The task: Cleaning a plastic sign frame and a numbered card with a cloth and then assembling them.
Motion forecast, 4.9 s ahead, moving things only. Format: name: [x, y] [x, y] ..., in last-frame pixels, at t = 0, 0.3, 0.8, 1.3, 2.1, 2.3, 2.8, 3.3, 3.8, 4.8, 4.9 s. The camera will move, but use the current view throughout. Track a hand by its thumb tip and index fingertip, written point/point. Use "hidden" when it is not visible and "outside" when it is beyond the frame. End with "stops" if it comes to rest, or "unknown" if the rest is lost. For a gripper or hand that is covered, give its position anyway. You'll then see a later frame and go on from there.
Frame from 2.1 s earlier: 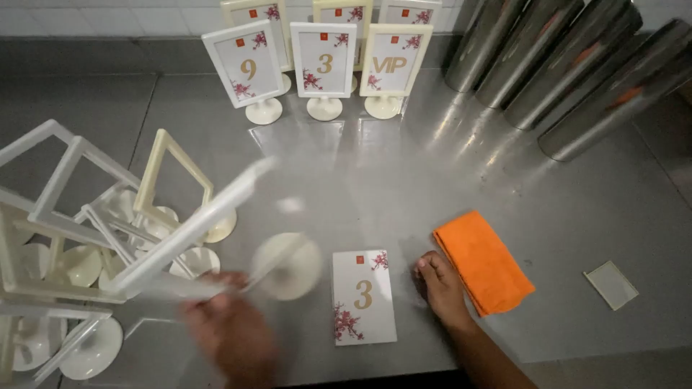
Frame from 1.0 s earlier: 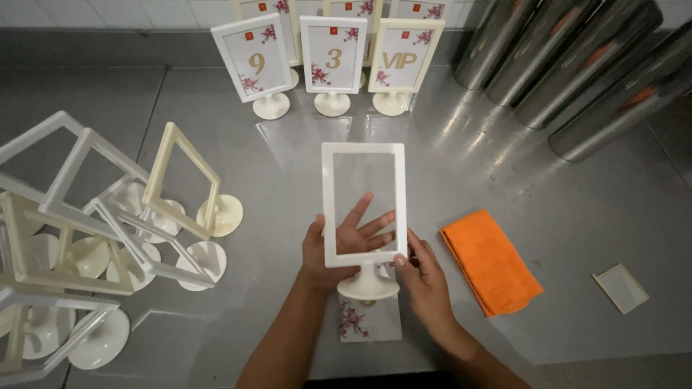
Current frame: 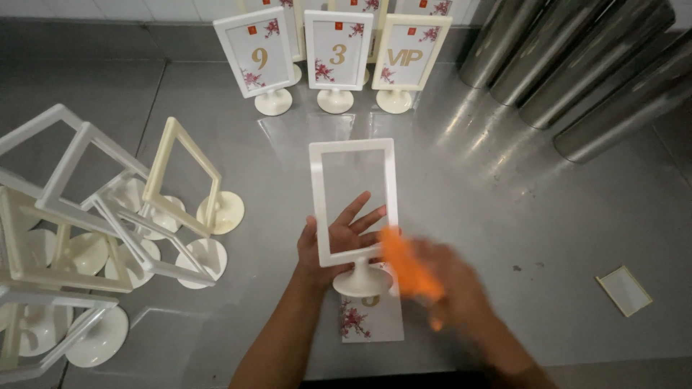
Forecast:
white plastic sign frame with round base: [356, 213] [371, 218] [358, 216] [361, 217] [350, 214] [354, 214] [356, 216] [350, 214] stops
orange cloth: [414, 273] [371, 300] [384, 285] [375, 291] [374, 274] [366, 277] [360, 283] [373, 270] [376, 266] [358, 277] [363, 275]
left hand: [308, 217]/[369, 195] [315, 212]/[380, 207] [311, 214]/[373, 201] [316, 214]/[371, 199] [303, 214]/[366, 196] [306, 213]/[368, 199] [308, 215]/[368, 198] [302, 212]/[364, 194] stops
right hand: [416, 284]/[413, 248] [364, 335]/[340, 302] [391, 308]/[368, 278] [384, 308]/[358, 290] [376, 308]/[368, 266] [367, 293]/[338, 283] [374, 305]/[347, 280] [388, 304]/[360, 265] [389, 285]/[360, 264] [367, 290]/[333, 281] [371, 285]/[339, 274]

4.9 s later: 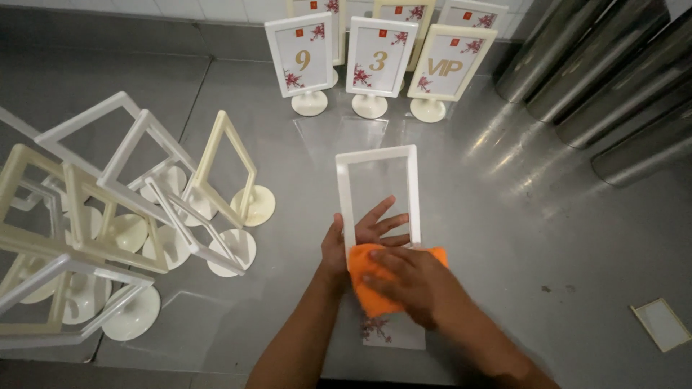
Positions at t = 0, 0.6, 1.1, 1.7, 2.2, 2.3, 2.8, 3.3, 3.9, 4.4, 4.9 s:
white plastic sign frame with round base: [378, 217] [374, 219] [377, 225] [382, 225] [390, 230] [391, 232] [392, 232] [390, 234] [391, 231] [393, 230] [386, 227]
orange cloth: [388, 278] [411, 236] [416, 216] [419, 232] [407, 203] [404, 205] [406, 201] [416, 194] [395, 203] [390, 241] [382, 263]
left hand: [334, 211]/[393, 200] [324, 213]/[390, 197] [329, 218]/[394, 198] [330, 215]/[399, 203] [342, 221]/[401, 217] [346, 224]/[402, 224] [345, 228]/[403, 221] [345, 228]/[407, 214] [341, 220]/[400, 214] [343, 215]/[399, 211] [336, 213]/[402, 208]
right hand: [394, 289]/[365, 275] [413, 263]/[399, 229] [421, 240]/[408, 207] [423, 268]/[413, 226] [410, 228]/[401, 192] [401, 220]/[384, 194] [392, 235]/[391, 192] [430, 218]/[414, 180] [387, 231]/[383, 192] [390, 254]/[364, 238] [364, 295]/[343, 263]

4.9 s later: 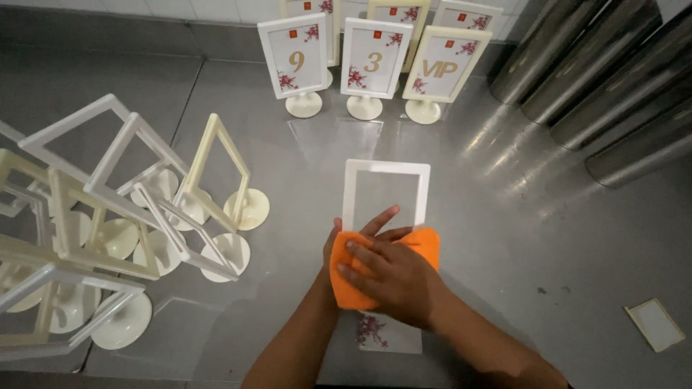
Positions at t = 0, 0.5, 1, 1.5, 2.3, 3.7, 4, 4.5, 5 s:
white plastic sign frame with round base: [383, 230] [385, 230] [388, 231] [385, 229] [377, 225] [400, 203] [371, 223] [374, 229] [371, 224]
orange cloth: [378, 267] [374, 265] [376, 269] [405, 282] [451, 262] [479, 249] [479, 249] [473, 247] [465, 246]
left hand: [332, 217]/[399, 211] [339, 232]/[393, 210] [336, 217]/[399, 212] [334, 215]/[398, 209] [325, 215]/[392, 204] [322, 205]/[367, 189] [314, 212]/[386, 201] stops
right hand: [361, 299]/[340, 268] [356, 284]/[335, 263] [360, 288]/[338, 262] [404, 304]/[374, 286] [465, 272]/[451, 236] [435, 253]/[423, 237] [418, 255]/[400, 246] [434, 243]/[449, 210] [471, 240]/[466, 204]

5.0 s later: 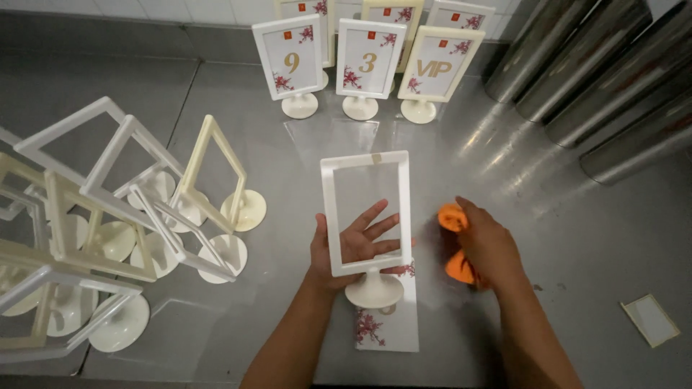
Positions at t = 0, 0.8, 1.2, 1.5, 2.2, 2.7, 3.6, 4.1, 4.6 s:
white plastic sign frame with round base: [368, 224] [382, 228] [384, 230] [382, 229] [382, 229] [379, 226] [379, 226] [380, 226] [370, 222]
orange cloth: [462, 244] [395, 299] [412, 308] [377, 303] [381, 286] [384, 279] [382, 276] [381, 280] [391, 268]
left hand: [316, 213]/[385, 202] [337, 217]/[396, 212] [337, 215]/[399, 212] [333, 214]/[395, 211] [334, 213]/[397, 212] [329, 213]/[393, 209] [329, 212]/[393, 209] [330, 214]/[394, 209] [320, 211]/[388, 204]
right hand: [467, 238]/[462, 203] [406, 321]/[375, 292] [417, 312]/[392, 294] [378, 337]/[350, 303] [373, 305]/[347, 289] [395, 304]/[364, 278] [386, 295]/[352, 276] [387, 290]/[356, 275] [393, 283]/[373, 253]

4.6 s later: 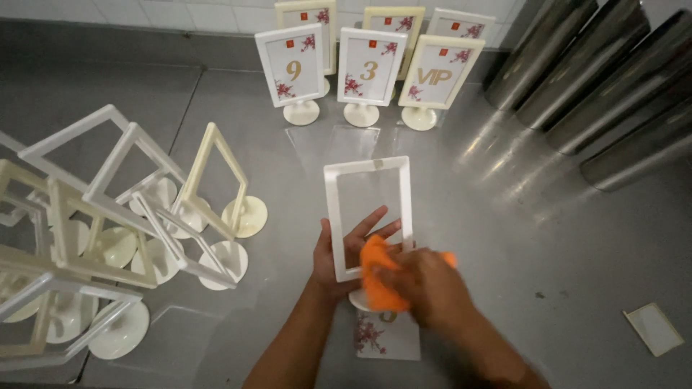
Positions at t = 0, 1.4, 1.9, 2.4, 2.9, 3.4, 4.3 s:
white plastic sign frame with round base: [370, 227] [381, 236] [377, 233] [386, 243] [392, 247] [388, 245] [385, 243]
orange cloth: [391, 273] [418, 226] [423, 242] [407, 200] [389, 208] [382, 213] [373, 254]
left hand: [321, 216]/[388, 209] [329, 221]/[397, 216] [325, 220]/[394, 213] [339, 235]/[397, 226] [342, 238]/[401, 231] [335, 232]/[402, 233] [341, 228]/[387, 214]
right hand: [393, 289]/[373, 258] [414, 256]/[414, 218] [419, 263]/[419, 233] [409, 233]/[401, 190] [398, 242]/[386, 204] [386, 246]/[384, 205] [368, 276]/[348, 248]

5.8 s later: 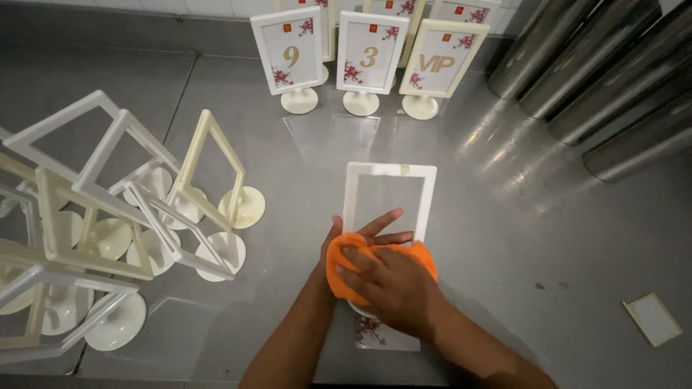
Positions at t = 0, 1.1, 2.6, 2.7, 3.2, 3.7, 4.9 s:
white plastic sign frame with round base: [386, 232] [376, 225] [387, 208] [385, 194] [386, 171] stops
orange cloth: [373, 268] [415, 271] [465, 243] [465, 243] [465, 243] [465, 243] [453, 248]
floral number 3 card: [386, 333] [386, 333] [386, 333] [386, 333] [386, 333] [391, 296] [386, 292]
clear plastic sheet: hidden hidden hidden hidden hidden [385, 302] [383, 241]
left hand: [329, 213]/[401, 213] [322, 213]/[391, 206] [340, 217]/[360, 208] [338, 206]/[341, 191] [351, 207]/[340, 181] [377, 284]/[371, 255] [353, 217]/[393, 207]
right hand: [359, 291]/[339, 265] [410, 300]/[386, 277] [411, 224]/[410, 213] [408, 211]/[408, 201] [409, 189]/[414, 169] [402, 290]/[407, 258] [437, 226]/[453, 199]

